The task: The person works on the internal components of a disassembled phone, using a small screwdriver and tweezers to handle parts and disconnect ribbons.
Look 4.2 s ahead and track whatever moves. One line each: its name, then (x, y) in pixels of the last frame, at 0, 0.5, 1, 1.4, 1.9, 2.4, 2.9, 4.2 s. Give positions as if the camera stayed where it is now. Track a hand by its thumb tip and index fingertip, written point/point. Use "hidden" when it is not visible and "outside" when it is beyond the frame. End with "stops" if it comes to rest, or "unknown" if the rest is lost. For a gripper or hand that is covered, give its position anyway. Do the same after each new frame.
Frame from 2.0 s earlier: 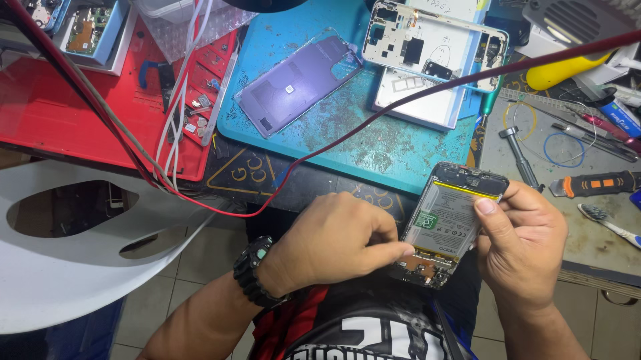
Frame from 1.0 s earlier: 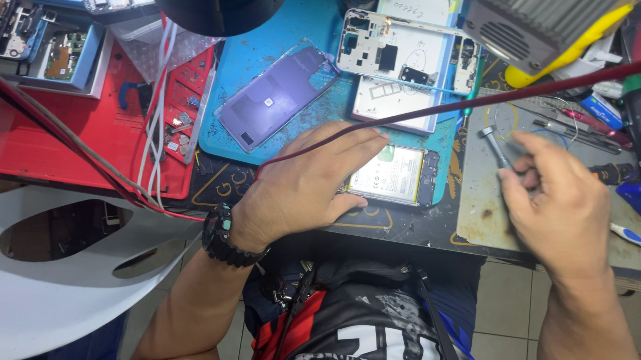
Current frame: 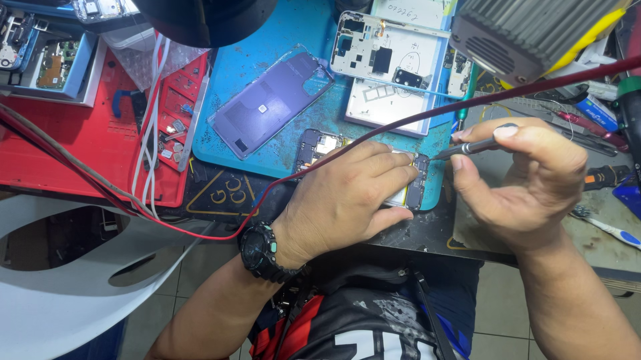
small gray precision screwdriver: (473, 147) (481, 142) (469, 132) (482, 132) (482, 135) (479, 133) (473, 135) (449, 164)
left hand: (406, 219)/(415, 173) (404, 222)/(404, 172) (407, 221)/(406, 171) (414, 179)/(412, 165) (423, 197)/(418, 164) (421, 168)/(415, 158) (422, 162)/(418, 150) (416, 178)/(413, 173)
right hand: (453, 151)/(516, 133) (452, 152)/(480, 104) (463, 135)/(476, 81) (462, 150)/(499, 83) (457, 158)/(505, 94) (445, 156)/(498, 96) (444, 156)/(502, 90) (443, 175)/(472, 133)

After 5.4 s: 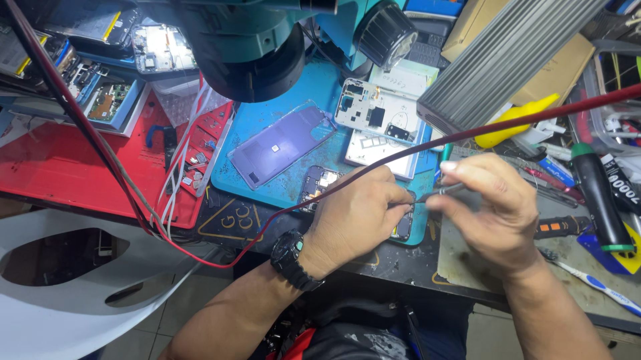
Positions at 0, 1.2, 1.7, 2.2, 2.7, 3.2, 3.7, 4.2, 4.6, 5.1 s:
small gray precision screwdriver: (439, 194) (448, 192) (448, 191) (450, 190) (457, 189) (484, 184) (484, 186) (454, 212) (424, 227) (413, 231)
left hand: (409, 211)/(408, 203) (408, 207)/(410, 203) (408, 208)/(410, 203) (409, 208)/(409, 204) (415, 208)/(411, 198) (410, 161)/(407, 163) (407, 161)/(407, 159) (403, 250)/(405, 226) (401, 240)/(400, 225) (400, 238)/(401, 225)
right hand: (433, 198)/(446, 163) (439, 206)/(454, 160) (442, 205)/(460, 159) (433, 206)/(459, 158) (445, 203)/(477, 157) (459, 190)/(517, 156) (458, 190)/(513, 158) (434, 223)/(463, 180) (420, 233)/(439, 205) (421, 245)/(427, 223)

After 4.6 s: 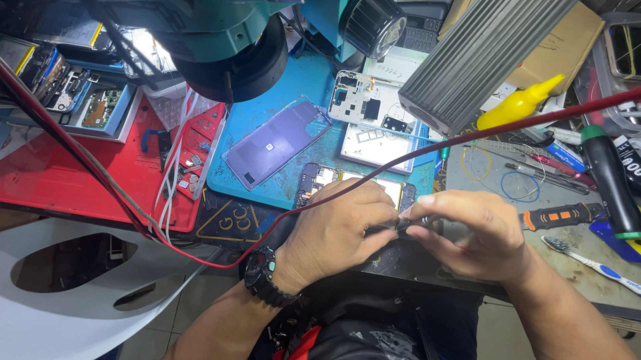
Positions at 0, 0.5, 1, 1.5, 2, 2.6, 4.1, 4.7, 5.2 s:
small gray precision screwdriver: (414, 223) (402, 227) (410, 223) (417, 223) (413, 227) (411, 228) (474, 178) stops
black plastic phone speaker cover: (408, 201) (408, 201) (408, 201) (408, 201) (408, 201) (408, 201) (411, 207) (398, 215) (399, 225)
left hand: (393, 237)/(391, 222) (392, 235)/(392, 221) (392, 235)/(394, 216) (393, 235)/(392, 222) (395, 232)/(391, 228) (397, 232)/(391, 229) (395, 216)/(392, 183) (379, 246)/(373, 177) (377, 255)/(378, 185)
right hand: (413, 229)/(427, 199) (413, 241)/(414, 219) (422, 234)/(421, 205) (436, 226)/(429, 201) (431, 233)/(423, 209) (426, 235)/(419, 211) (421, 229)/(427, 189) (418, 218)/(418, 194) (416, 227)/(410, 204)

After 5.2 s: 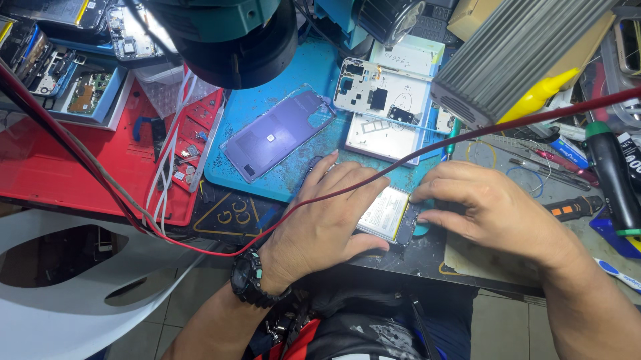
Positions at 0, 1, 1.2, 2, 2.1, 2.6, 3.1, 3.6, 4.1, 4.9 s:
black plastic phone speaker cover: (409, 222) (409, 232) (407, 232) (458, 147) (430, 131) (405, 138) (395, 146) stops
left hand: (384, 253)/(387, 180) (380, 258)/(395, 189) (381, 258)/(397, 190) (389, 248)/(387, 182) (389, 247)/(386, 181) (389, 249)/(384, 181) (388, 249)/(385, 182) (385, 248)/(382, 182) (380, 242)/(383, 174) (392, 251)/(390, 179)
right hand: (424, 223)/(418, 200) (422, 230)/(415, 212) (420, 230)/(420, 213) (464, 160)/(467, 146) (454, 148)/(460, 137) (436, 150)/(431, 138) (445, 153)/(430, 138) (443, 220)/(452, 198) (410, 246)/(444, 185) (412, 244)/(428, 200)

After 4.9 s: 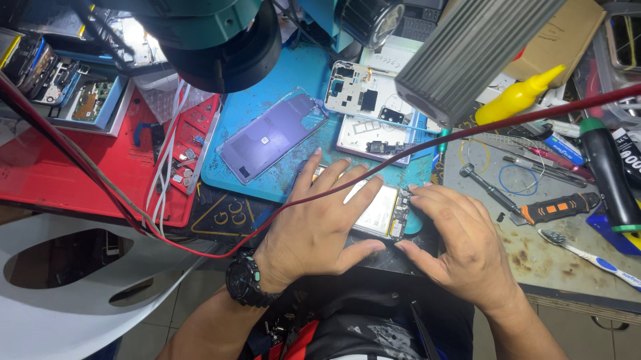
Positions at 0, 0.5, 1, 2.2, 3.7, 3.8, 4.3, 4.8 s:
opened phone with exposed battery: (353, 202) (353, 199) (353, 198) (349, 197) (341, 205) stops
small gray precision screwdriver: (491, 190) (491, 190) (491, 190) (523, 242) (415, 245) stops
left hand: (381, 249)/(377, 178) (406, 195)/(404, 192) (401, 201)/(401, 186) (389, 244)/(385, 207) (358, 257)/(369, 227) stops
right hand: (403, 243)/(417, 198) (404, 241)/(418, 203) (404, 243)/(416, 205) (495, 238)/(508, 227) (438, 257)/(427, 242) (440, 260)/(425, 242) (444, 268)/(424, 247) (433, 257)/(422, 238)

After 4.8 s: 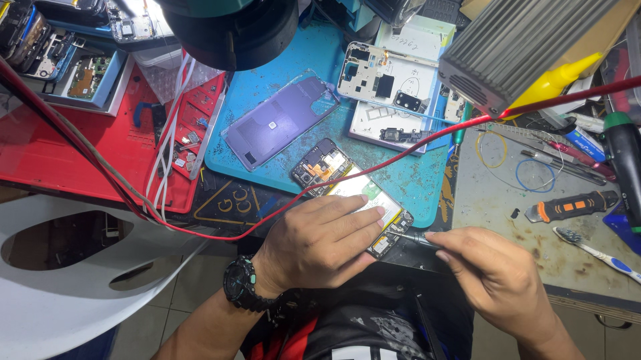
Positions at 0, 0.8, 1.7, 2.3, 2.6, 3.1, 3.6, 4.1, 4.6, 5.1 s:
opened phone with exposed battery: (352, 197) (355, 198) (358, 196) (358, 196) (356, 194) (355, 190) (361, 188) (362, 186) stops
small gray precision screwdriver: (428, 242) (446, 247) (438, 261) (436, 266) (438, 263) (439, 256) (462, 253) (447, 248) (434, 238) hidden
left hand: (369, 252)/(380, 222) (395, 225)/(389, 219) (390, 263)/(383, 237) (396, 260)/(385, 235) (392, 260)/(381, 242) (389, 245)/(384, 244) (400, 236)/(399, 224) (398, 231)/(396, 224) (396, 224)/(395, 218) (395, 224)/(394, 217)
right hand: (445, 254)/(435, 234) (458, 255)/(453, 240) (443, 270)/(440, 247) (439, 275)/(440, 252) (448, 270)/(445, 246) (449, 266)/(443, 242) (458, 259)/(461, 236) (460, 270)/(453, 244) (470, 279)/(444, 244) (466, 275)/(454, 257)

